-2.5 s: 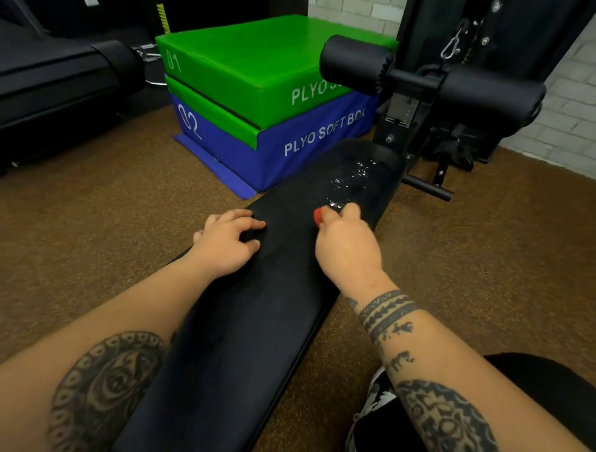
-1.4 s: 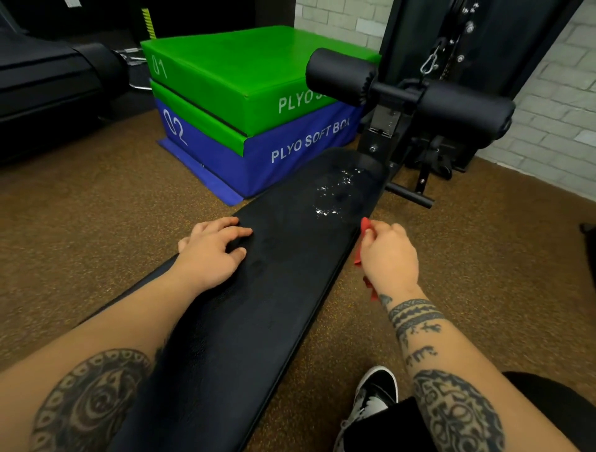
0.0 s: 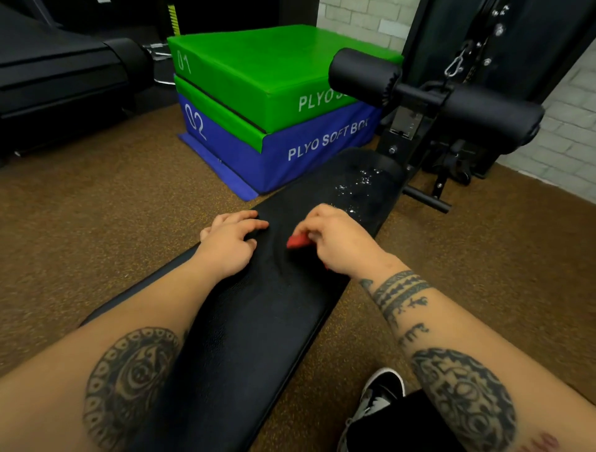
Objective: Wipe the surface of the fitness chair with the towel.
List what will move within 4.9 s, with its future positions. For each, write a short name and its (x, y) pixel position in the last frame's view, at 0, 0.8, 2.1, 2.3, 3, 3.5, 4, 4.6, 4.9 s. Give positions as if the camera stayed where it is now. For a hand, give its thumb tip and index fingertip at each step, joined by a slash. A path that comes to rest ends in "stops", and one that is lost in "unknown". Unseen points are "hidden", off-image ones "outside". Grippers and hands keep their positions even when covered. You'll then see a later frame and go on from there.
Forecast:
red towel: (299, 240) (316, 287) (380, 244) (377, 242) (390, 236) (346, 234) (310, 228) (266, 229) (267, 278)
left hand: (252, 238)/(269, 220) (248, 240)/(267, 223) (384, 224)/(372, 234) (381, 208)/(374, 219) (365, 183)/(377, 198) (262, 229)/(264, 219) (248, 237)/(254, 213) (227, 245)/(246, 208) (229, 245)/(246, 207)
right hand: (314, 234)/(293, 239) (319, 310)/(304, 317) (410, 219)/(392, 212) (393, 211)/(379, 215) (407, 199)/(396, 203) (345, 243)/(349, 239) (311, 234)/(311, 230) (275, 240)/(259, 239) (277, 286)/(263, 287)

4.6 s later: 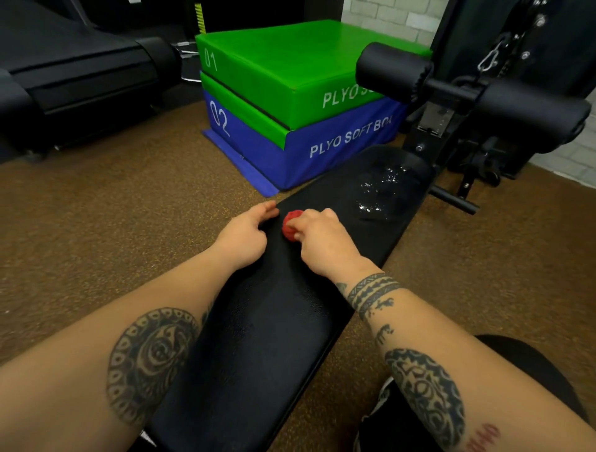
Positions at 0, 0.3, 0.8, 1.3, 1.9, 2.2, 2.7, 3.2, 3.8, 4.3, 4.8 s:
red towel: (292, 225) (293, 273) (374, 282) (278, 227) (306, 313) (385, 300) (415, 229) (446, 225) (452, 208) (449, 198) (460, 172)
left hand: (253, 240)/(272, 204) (256, 240)/(273, 202) (256, 232)/(270, 202) (251, 246)/(259, 227) (243, 250)/(270, 230) (316, 233)/(328, 228) (396, 200)/(413, 189) (437, 184)/(437, 205) (460, 174)/(458, 179) (427, 157)/(447, 183) (446, 120)/(472, 159)
right hand: (300, 236)/(285, 234) (303, 282)/(289, 282) (375, 271)/(357, 271) (283, 229)/(273, 230) (314, 314)/(299, 314) (367, 283)/(353, 279) (428, 187)/(422, 187) (456, 179)/(458, 181) (485, 163)/(462, 184) (460, 185)/(468, 151) (442, 196)/(453, 148)

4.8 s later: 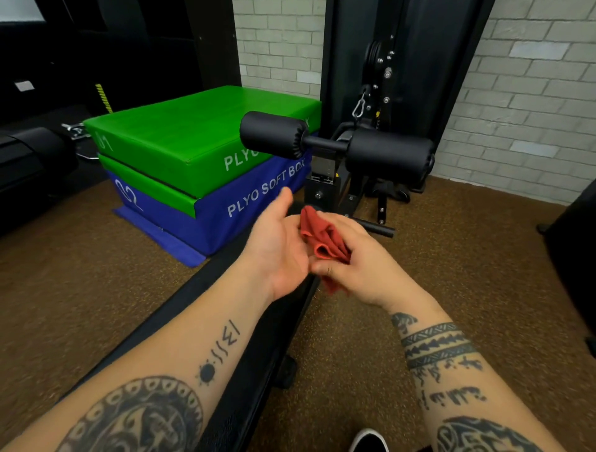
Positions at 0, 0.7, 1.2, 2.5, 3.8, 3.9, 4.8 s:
red towel: (323, 240) (293, 264) (320, 267) (329, 284) (292, 249) (303, 242) (313, 224)
left hand: (293, 196)/(332, 222) (226, 278)/(223, 269) (225, 278)/(221, 269) (223, 278)/(222, 272) (227, 255)/(227, 248) (227, 256)/(227, 248) (233, 260)/(232, 251)
right hand: (313, 267)/(312, 216) (302, 271)/(289, 257) (327, 258)/(305, 257) (326, 274)/(314, 269) (290, 253)/(289, 250) (304, 238)/(307, 237) (314, 222)/(316, 222)

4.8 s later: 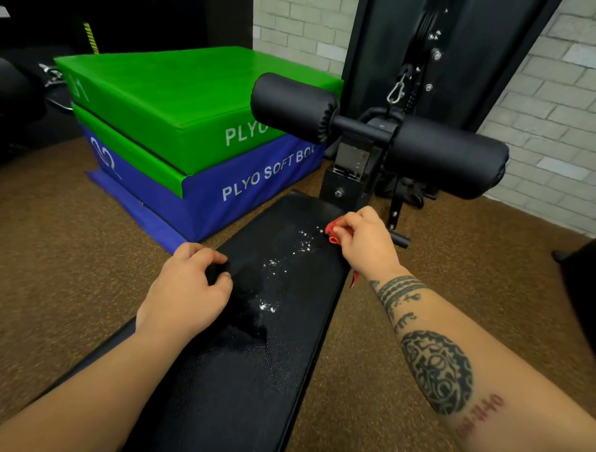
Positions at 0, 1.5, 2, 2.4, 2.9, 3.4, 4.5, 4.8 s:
red towel: (334, 232) (324, 305) outside (230, 450) outside (183, 324) (217, 263) (280, 316)
left hand: (226, 273)/(225, 258) (209, 277)/(220, 253) (165, 355)/(174, 320) (109, 413)/(123, 374) (112, 386)/(144, 383) (193, 327)/(199, 308) (223, 265)/(225, 255) (287, 322)/(285, 295)
right hand: (336, 229)/(338, 229) (334, 291)/(331, 301) (251, 447)/outside (238, 433)/(240, 443) (184, 436)/outside (305, 297)/(307, 276) (303, 282)/(344, 255) (308, 281)/(345, 256)

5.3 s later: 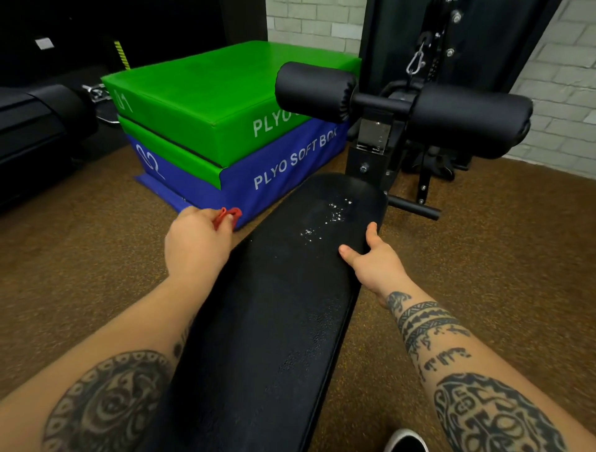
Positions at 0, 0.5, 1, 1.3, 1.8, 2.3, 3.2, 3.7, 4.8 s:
red towel: (227, 217) (229, 230) (220, 233) (287, 245) (222, 217) (326, 232) (257, 221) (255, 218) (342, 214)
left hand: (231, 214)/(222, 215) (239, 226)/(230, 229) (227, 224)/(221, 228) (293, 246)/(292, 238) (223, 208)/(217, 217) (303, 196)/(323, 205) (227, 228)/(218, 210) (223, 215)/(215, 208) (269, 239)/(267, 222)
right hand: (340, 245)/(374, 220) (342, 245)/(374, 222) (342, 244)/(373, 220) (341, 245)/(372, 221) (340, 244)/(372, 222) (318, 200)/(316, 179) (243, 201)/(252, 205) (255, 224)/(260, 219) (346, 216)/(337, 212)

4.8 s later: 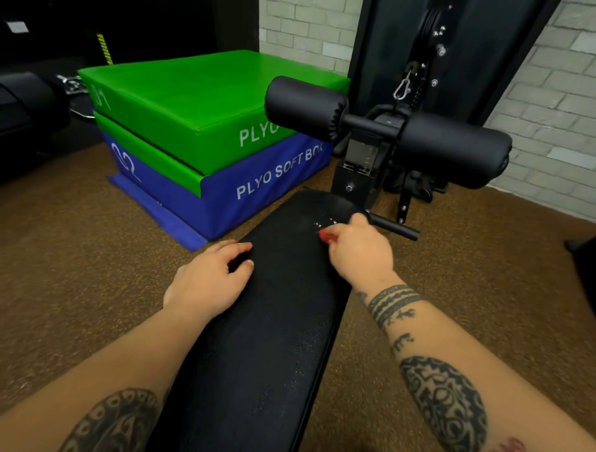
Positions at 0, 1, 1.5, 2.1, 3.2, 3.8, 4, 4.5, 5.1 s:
red towel: (327, 235) (375, 225) (370, 242) (345, 222) (369, 199) (279, 225) (302, 224) (256, 222) (349, 257)
left hand: (250, 258)/(249, 239) (295, 250)/(295, 237) (294, 250)/(295, 237) (293, 249)/(291, 229) (293, 250)/(291, 230) (265, 224)/(249, 199) (259, 218)/(232, 192) (249, 218)/(227, 193) (316, 234)/(319, 226)
right hand: (331, 238)/(321, 232) (377, 226)/(379, 219) (374, 220)/(375, 219) (340, 223)/(333, 213) (368, 200)/(375, 195) (275, 204)/(281, 211) (305, 192)/(313, 191) (240, 208)/(245, 210) (360, 230)/(351, 228)

